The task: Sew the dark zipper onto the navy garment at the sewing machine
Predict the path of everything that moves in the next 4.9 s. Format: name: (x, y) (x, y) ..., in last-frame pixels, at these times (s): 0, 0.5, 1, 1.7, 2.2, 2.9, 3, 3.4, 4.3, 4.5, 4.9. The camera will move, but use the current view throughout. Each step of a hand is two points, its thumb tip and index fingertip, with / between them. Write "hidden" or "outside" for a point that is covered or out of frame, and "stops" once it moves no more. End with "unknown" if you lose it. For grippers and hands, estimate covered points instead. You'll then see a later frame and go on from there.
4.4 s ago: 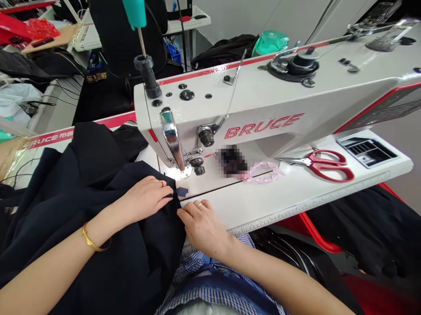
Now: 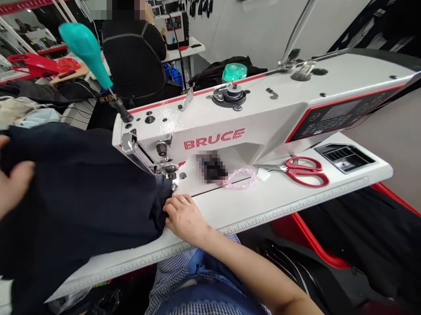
navy garment: (76, 206) (94, 194) (99, 189) (103, 193) (112, 198) (102, 202) (102, 202) (105, 199) (103, 203) stops
right hand: (166, 218)/(165, 211) (159, 216)/(166, 210) (157, 218)/(154, 210) (169, 208)/(169, 209) (173, 211)/(172, 213) (170, 204)/(171, 194) (170, 204)/(171, 196) (172, 206)/(175, 209) stops

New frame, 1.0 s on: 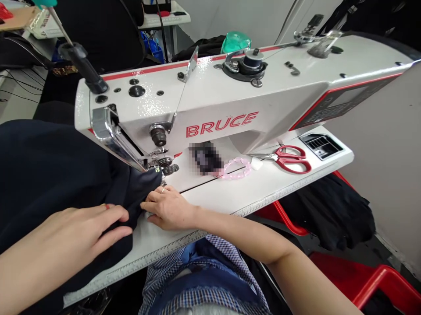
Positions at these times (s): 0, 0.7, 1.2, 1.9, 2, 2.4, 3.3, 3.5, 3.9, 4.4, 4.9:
navy garment: (62, 192) (70, 197) (85, 203) (70, 209) (70, 209) (74, 205) (70, 211) (69, 212) (73, 214) (74, 215) (69, 215)
left hand: (130, 222)/(126, 215) (150, 200)/(157, 191) (149, 191)/(162, 186) (145, 195)/(155, 191) (145, 194)/(158, 187) (143, 186)/(154, 187) (143, 194)/(150, 195) (143, 195)/(151, 196) (146, 199)/(155, 199) (147, 201)/(158, 199) (149, 202)/(159, 200)
right hand: (148, 219)/(143, 210) (162, 206)/(161, 206) (166, 208)/(165, 210) (162, 201)/(162, 189) (162, 201)/(163, 191) (165, 203)/(168, 206) (168, 204)/(170, 207) (167, 205)/(170, 207) (166, 203)/(169, 206) (165, 203)/(168, 206) (163, 203)/(165, 204)

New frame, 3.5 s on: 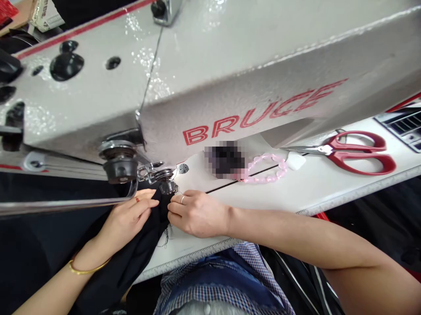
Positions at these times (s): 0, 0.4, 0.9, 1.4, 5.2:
navy garment: (59, 236) (64, 239) (66, 239) (62, 238) (39, 252)
left hand: (147, 205)/(157, 204) (150, 210)/(161, 209) (152, 212)/(164, 208) (154, 213)/(165, 209) outside/(91, 309)
right hand: (174, 217)/(178, 218) (173, 215)/(177, 216) (172, 215)/(176, 216) (169, 215)/(173, 214) outside

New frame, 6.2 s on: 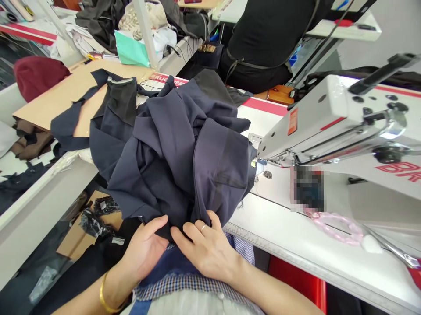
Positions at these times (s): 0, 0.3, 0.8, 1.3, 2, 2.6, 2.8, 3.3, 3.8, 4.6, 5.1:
navy garment: (181, 157) (184, 154) (181, 155) (184, 154) (187, 153) (186, 152) (186, 154) (189, 155) (202, 154) (216, 148) (218, 151)
left hand: (170, 218)/(182, 212) (169, 232)/(169, 234) (155, 210)/(172, 199) (160, 205)/(167, 190) (166, 221)/(164, 201) (150, 203)/(157, 189) (154, 203)/(161, 190) (169, 210)/(170, 198) (238, 202)/(258, 195) (243, 179)/(247, 186) (239, 179)/(248, 185)
right hand: (183, 242)/(173, 229) (184, 235)/(188, 214) (196, 191)/(198, 197) (199, 189)/(201, 197) (164, 211)/(164, 193) (179, 186)/(178, 193) (179, 187)/(179, 194) (182, 194)/(181, 198) (239, 226)/(236, 206) (235, 219)/(224, 211) (267, 189)/(260, 189)

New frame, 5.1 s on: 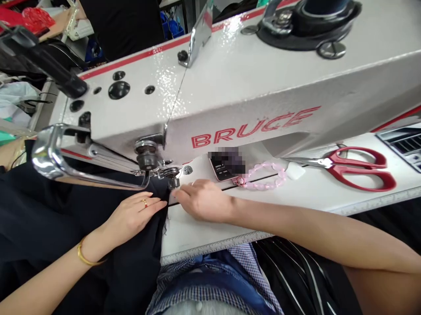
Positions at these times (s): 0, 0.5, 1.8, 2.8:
navy garment: (76, 223) (78, 221) (82, 226) (87, 223)
left hand: (153, 208)/(166, 205) (157, 206)/(162, 205) (155, 199)/(162, 199) (156, 199)/(166, 196)
right hand: (181, 199)/(180, 199) (175, 192)/(178, 190) (177, 207)/(178, 209) (176, 213)/(179, 215)

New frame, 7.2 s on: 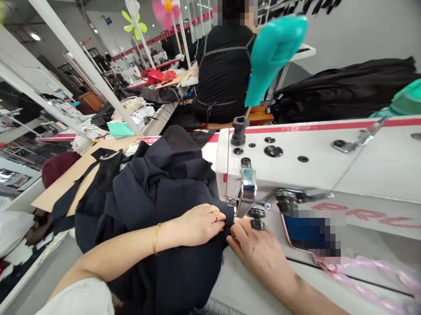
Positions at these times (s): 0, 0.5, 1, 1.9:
navy garment: (161, 206) (170, 212) (180, 224) (173, 214)
left hand: (223, 228)/(220, 228) (215, 227)/(227, 229) (212, 222)/(215, 222) (223, 224)/(231, 225)
right hand: (233, 228)/(235, 236) (237, 242)/(235, 245) (237, 234)/(237, 241) (236, 244)/(236, 252)

